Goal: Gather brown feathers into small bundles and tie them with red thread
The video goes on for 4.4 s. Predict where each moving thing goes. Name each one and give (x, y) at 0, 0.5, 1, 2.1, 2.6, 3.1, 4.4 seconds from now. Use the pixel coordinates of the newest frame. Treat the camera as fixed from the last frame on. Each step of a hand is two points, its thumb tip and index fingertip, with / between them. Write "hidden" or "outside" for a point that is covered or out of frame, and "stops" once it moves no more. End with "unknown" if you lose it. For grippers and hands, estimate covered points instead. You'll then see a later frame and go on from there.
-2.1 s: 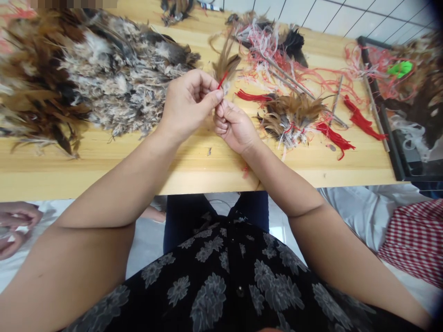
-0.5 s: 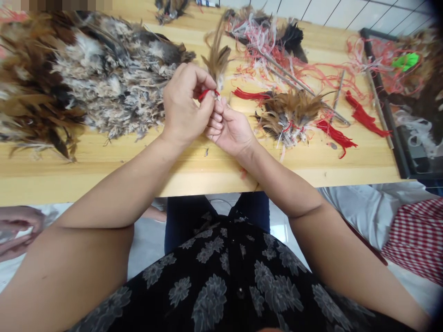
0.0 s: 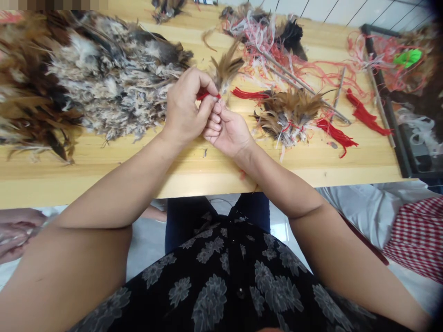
brown feather bundle with red thread: (224, 72) (226, 85) (210, 74) (220, 88) (220, 87) (221, 86) (224, 94)
left hand: (215, 97)/(211, 95) (218, 107)/(206, 100) (216, 101)/(195, 94) (219, 113)/(212, 106) (218, 112)/(211, 102) (223, 106)/(211, 103) (226, 100)/(205, 103)

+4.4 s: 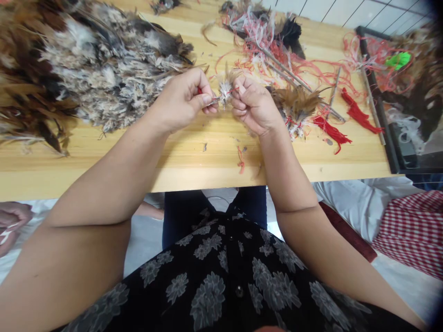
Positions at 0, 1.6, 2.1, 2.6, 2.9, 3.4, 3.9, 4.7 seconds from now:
brown feather bundle with red thread: (225, 88) hidden (295, 106) hidden hidden hidden hidden hidden

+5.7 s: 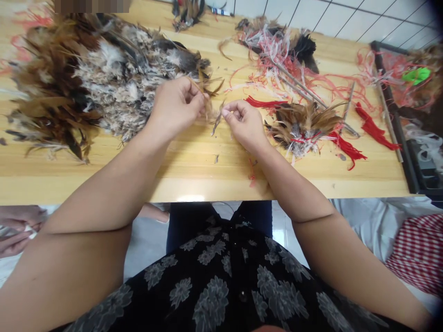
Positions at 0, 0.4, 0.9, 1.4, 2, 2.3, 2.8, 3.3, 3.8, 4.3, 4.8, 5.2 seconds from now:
small bunch of thin brown feathers: (206, 104) (206, 106) (218, 108) (215, 100) (236, 86) (240, 83) (217, 99) (217, 96) (240, 84) (231, 90) (223, 97) (222, 102)
left hand: (213, 95)/(200, 104) (217, 83)/(196, 94) (221, 94)/(208, 100) (230, 103)/(212, 106) (208, 126)/(215, 125) (203, 110)/(205, 108) (227, 114)/(209, 108) (221, 115)/(210, 109) (220, 127)/(218, 121) (214, 110)/(214, 112) (201, 108)/(210, 106) (205, 104)/(216, 107)
right hand: (212, 107)/(219, 114) (208, 106)/(215, 110) (204, 107)/(220, 122) (201, 118)/(216, 124) (222, 98)/(226, 108) (224, 93)/(227, 104) (208, 103)/(218, 119) (205, 107)/(217, 120) (231, 90)/(233, 106) (229, 105)/(227, 111) (219, 109)/(221, 117) (217, 112)/(220, 118)

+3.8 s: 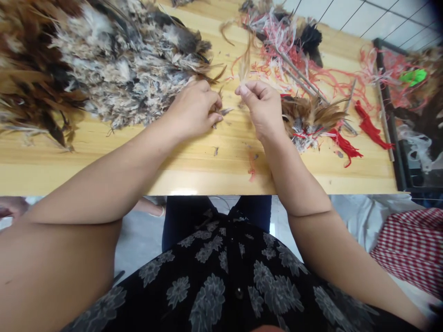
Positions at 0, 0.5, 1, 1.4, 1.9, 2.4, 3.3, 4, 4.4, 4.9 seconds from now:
small bunch of thin brown feathers: (244, 72) (234, 78) (225, 86) (224, 91) (223, 101) (224, 99) (231, 94) (232, 84) (227, 83) (224, 84)
narrow dark feather: (225, 112) (217, 109) (212, 114) stops
left hand: (219, 119)/(218, 112) (214, 100)/(214, 102) (201, 97)/(211, 94) (205, 93)/(217, 96) (212, 97)/(218, 102) (214, 91)/(220, 95) (226, 100)/(225, 99) (232, 98)/(221, 100) (218, 95)/(219, 98) (226, 104)/(220, 104)
right hand: (233, 78)/(235, 96) (230, 96)/(228, 102) (220, 99)/(222, 108) (218, 101)/(221, 109) (213, 112)/(223, 116) (214, 112)/(221, 108) (217, 93)/(231, 104) (212, 95)/(226, 109) (214, 101)/(226, 113) (214, 103)/(222, 113)

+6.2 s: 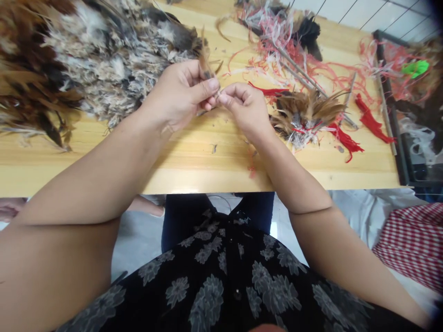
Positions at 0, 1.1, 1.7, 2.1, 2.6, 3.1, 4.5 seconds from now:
small bunch of thin brown feathers: (207, 70) (231, 71) (237, 68) (229, 68) (227, 76) (229, 75) (208, 70)
left hand: (224, 90)/(213, 86) (208, 104)/(208, 100) (208, 98)/(208, 95) (214, 90)/(215, 85) (229, 92)/(212, 90) (208, 91)/(211, 84) (217, 90)/(207, 88)
right hand: (200, 81)/(216, 103) (217, 76)/(225, 100) (225, 81)/(223, 95) (217, 81)/(218, 95) (209, 80)/(218, 104) (212, 83)/(219, 104) (196, 85)/(212, 103)

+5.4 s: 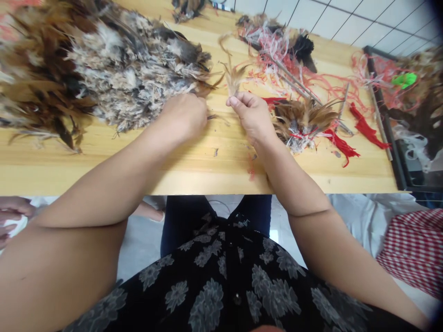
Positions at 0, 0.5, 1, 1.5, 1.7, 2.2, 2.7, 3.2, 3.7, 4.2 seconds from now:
small bunch of thin brown feathers: (233, 81) (229, 86) (225, 91) (224, 87) (222, 88) (223, 87) (231, 80) (230, 81) stops
narrow dark feather: (212, 117) (215, 88) (216, 91) hidden hidden hidden hidden hidden hidden hidden
brown and grey feather tuft: hidden hidden hidden hidden hidden hidden hidden (205, 81) (214, 89) (215, 100)
left hand: (200, 119)/(197, 118) (207, 97)/(210, 92) (214, 102)/(214, 94) (231, 110)/(217, 102) (234, 108)/(213, 104) (203, 92)/(201, 86) (177, 90)/(177, 92) (188, 91)/(188, 90) (208, 98)/(203, 96) (212, 105)/(212, 98)
right hand: (216, 89)/(226, 106) (210, 91)/(220, 111) (208, 95)/(216, 111) (207, 99)/(219, 114) (206, 101)/(215, 115) (206, 95)/(221, 114) (214, 89)/(223, 109) (211, 91)/(222, 109) stops

